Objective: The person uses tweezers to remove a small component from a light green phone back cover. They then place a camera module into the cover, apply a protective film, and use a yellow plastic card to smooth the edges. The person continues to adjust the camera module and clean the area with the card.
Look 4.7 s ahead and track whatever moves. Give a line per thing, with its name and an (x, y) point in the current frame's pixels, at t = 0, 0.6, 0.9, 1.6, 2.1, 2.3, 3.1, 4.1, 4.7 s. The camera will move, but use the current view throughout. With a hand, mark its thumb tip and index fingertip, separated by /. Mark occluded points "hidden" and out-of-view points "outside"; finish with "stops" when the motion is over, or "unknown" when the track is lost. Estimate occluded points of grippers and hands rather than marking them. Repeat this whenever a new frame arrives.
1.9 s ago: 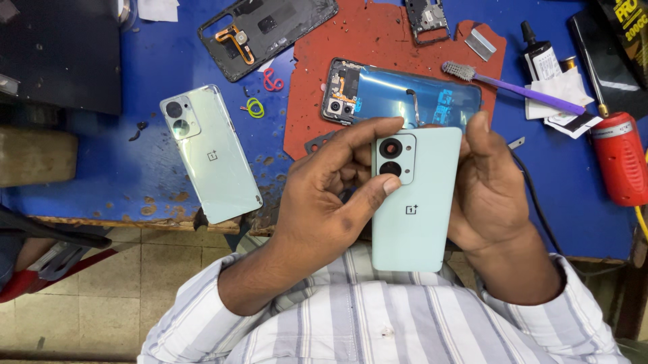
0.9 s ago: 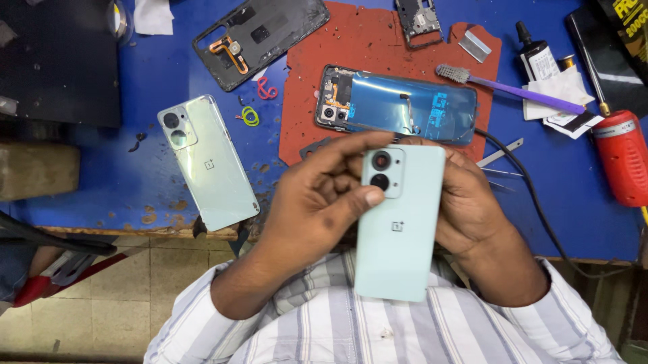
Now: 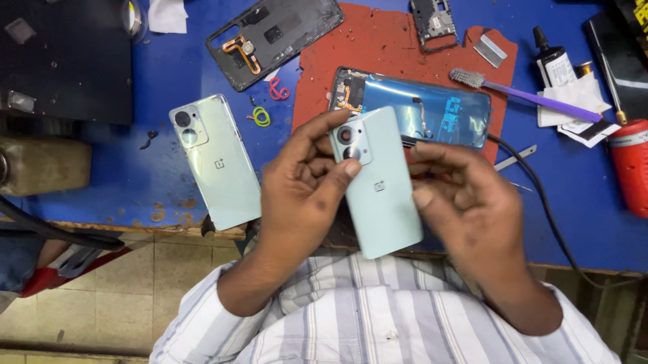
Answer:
light green phone back cover: (378, 183) (485, 145) (486, 145) (431, 181) (429, 184) (437, 178) (482, 161) (426, 171) (405, 168)
left hand: (356, 163)/(344, 114) (276, 142)/(272, 109) (296, 151)/(298, 124) (395, 143)/(380, 128) (370, 145)/(368, 144) (354, 136)/(349, 145) (352, 172)/(369, 159) (387, 187)/(381, 123) (371, 181)/(361, 125)
right hand: (415, 188)/(419, 148) (537, 179)/(475, 129) (558, 160)/(468, 147) (490, 202)/(415, 168) (483, 204)/(408, 168) (500, 196)/(413, 164) (558, 179)/(462, 150) (421, 221)/(443, 168) (415, 223)/(460, 186)

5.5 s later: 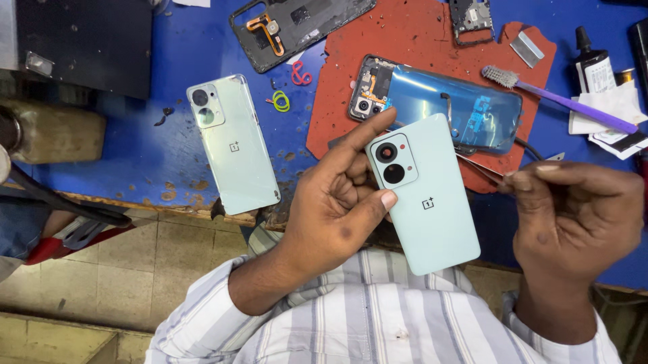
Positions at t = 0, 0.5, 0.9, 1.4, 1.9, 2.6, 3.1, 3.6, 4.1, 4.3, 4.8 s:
light green phone back cover: (423, 195) (422, 209) (424, 228) (424, 228) (430, 238) (421, 241) (396, 222) (386, 226) (405, 225) (405, 224) (413, 222)
left hand: (388, 196)/(384, 113) (389, 200)/(403, 129) (399, 212)/(409, 141) (399, 210)/(404, 137) (399, 216)/(407, 138) (427, 265)/(436, 176) (364, 181)/(423, 139) (354, 185)/(416, 146) (397, 230)/(435, 177) (397, 230)/(437, 180) (405, 233)/(440, 182)
right hand: (523, 175)/(557, 178) (559, 194)/(554, 204) (523, 188)/(541, 191) (539, 180)/(523, 185) (475, 189)/(475, 146) (446, 191)/(459, 158) (445, 191)/(470, 167) (530, 185)/(502, 181) (440, 209)/(451, 194) (444, 210)/(454, 196) (442, 209)/(458, 200)

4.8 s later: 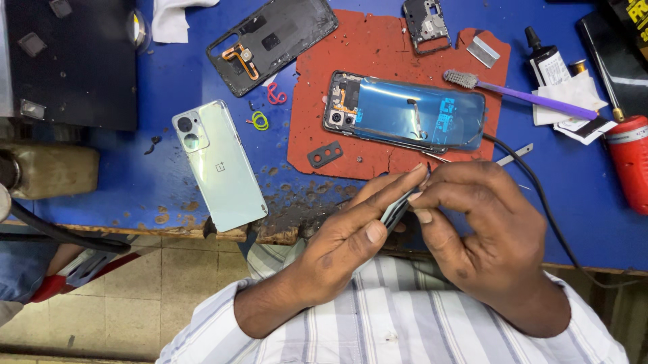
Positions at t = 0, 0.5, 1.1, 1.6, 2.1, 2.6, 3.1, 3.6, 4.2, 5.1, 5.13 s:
light green phone back cover: (391, 217) (399, 217) (410, 221) (407, 224) (390, 242) (388, 243) (388, 242) (391, 242) (403, 221) (363, 248) (361, 247)
left hand: (380, 227)/(413, 179) (390, 234)/(418, 183) (402, 239)/(426, 190) (395, 230)/(418, 185) (386, 228)/(410, 183) (384, 230)/(410, 183) (383, 227)/(408, 181) (388, 228)/(412, 175) (394, 230)/(410, 175) (357, 222)/(386, 174) (353, 219)/(383, 173)
right hand: (417, 204)/(428, 194) (416, 210)/(424, 205) (437, 221)/(436, 205) (433, 212)/(433, 204) (424, 208)/(425, 201) (425, 207)/(426, 202) (424, 204)/(427, 201) (432, 209)/(430, 199) (421, 215)/(424, 203) (563, 162)/(575, 150) (578, 153)/(596, 142)

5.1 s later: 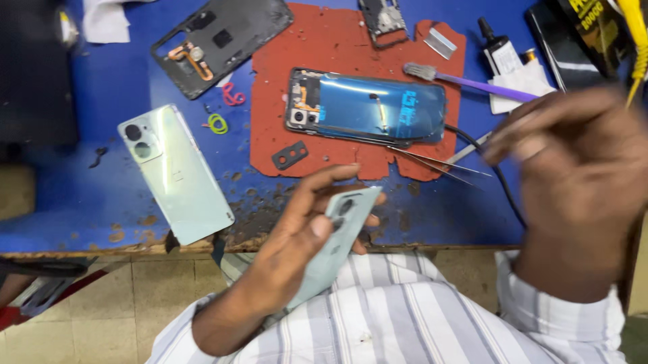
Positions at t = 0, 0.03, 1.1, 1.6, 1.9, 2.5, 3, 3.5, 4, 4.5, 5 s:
light green phone back cover: (332, 246) (330, 245) (352, 217) (339, 205) (334, 193) (332, 195) (349, 198) (371, 213) (375, 215) (381, 219) (381, 221)
yellow plastic card: hidden hidden hidden hidden hidden hidden hidden (429, 163) (427, 165) (423, 167) (413, 186)
left hand: (324, 221)/(352, 169) (319, 218)/(349, 168) (362, 208)/(356, 161) (348, 194)/(343, 142) (342, 186)/(337, 138) (338, 191)/(332, 143) (351, 196)/(346, 133) (368, 225)/(384, 148) (373, 229)/(385, 151) (378, 232)/(384, 158) (378, 233)/(389, 160)
right hand: (516, 147)/(526, 134) (529, 137)/(545, 126) (579, 127)/(584, 121) outside outside outside (520, 27)/(526, 10) (416, 168)/(409, 150) (416, 177)/(410, 154) (422, 186)/(408, 163) (428, 198)/(405, 171)

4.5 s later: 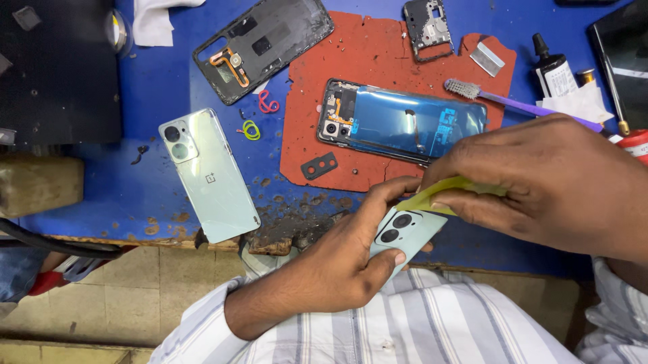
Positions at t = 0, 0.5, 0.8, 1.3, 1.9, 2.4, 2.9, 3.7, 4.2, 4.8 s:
light green phone back cover: (401, 241) (401, 243) (401, 251) (399, 259) (383, 262) (384, 265) (386, 267) (381, 266) (384, 273) (386, 276)
yellow plastic card: (451, 193) (437, 212) (462, 201) (469, 210) (447, 201) (445, 208) (449, 212) (462, 214) (447, 212) (448, 217)
left hand: (396, 253)/(410, 178) (396, 254)/(415, 181) (397, 257)/(413, 183) (407, 264)/(417, 194) (378, 206)/(425, 197) (385, 215)/(427, 203) (388, 219)/(427, 200) (380, 216)/(423, 193) (390, 224)/(426, 193) (390, 231)/(428, 193)
right hand: (447, 213)/(435, 187) (452, 227)/(431, 197) (452, 215)/(428, 187) (451, 224)/(443, 204) (426, 224)/(420, 206) (434, 237)/(422, 211) (438, 239)/(427, 214) (439, 230)/(435, 217) (434, 238)/(423, 218) (438, 244)/(427, 229)

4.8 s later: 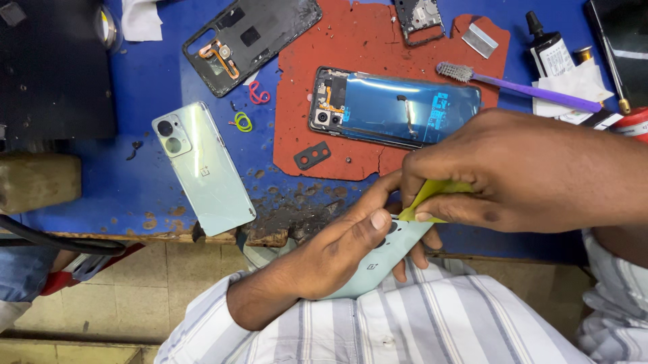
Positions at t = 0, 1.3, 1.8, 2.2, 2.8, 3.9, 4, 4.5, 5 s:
light green phone back cover: (376, 258) (384, 247) (385, 250) (382, 249) (381, 247) (372, 250) (370, 251) (367, 253) (369, 259)
yellow plastic card: (437, 197) (437, 192) (429, 192) (425, 192) (428, 187) (430, 186) (430, 186) (430, 187) (429, 197)
left hand: (376, 211)/(419, 175) (393, 255)/(373, 210) (388, 248)/(375, 210) (382, 245)/(371, 207) (383, 244)/(373, 206) (371, 232)/(391, 171) (356, 203)/(417, 186) (363, 200)/(413, 191) (369, 210)/(415, 197)
right hand: (427, 224)/(417, 210) (418, 223)/(417, 200) (412, 220)/(415, 197) (406, 222)/(403, 196) (414, 211)/(409, 194) (415, 213)/(396, 197) (421, 214)/(407, 196) (421, 215)/(411, 199) (421, 225)/(413, 210)

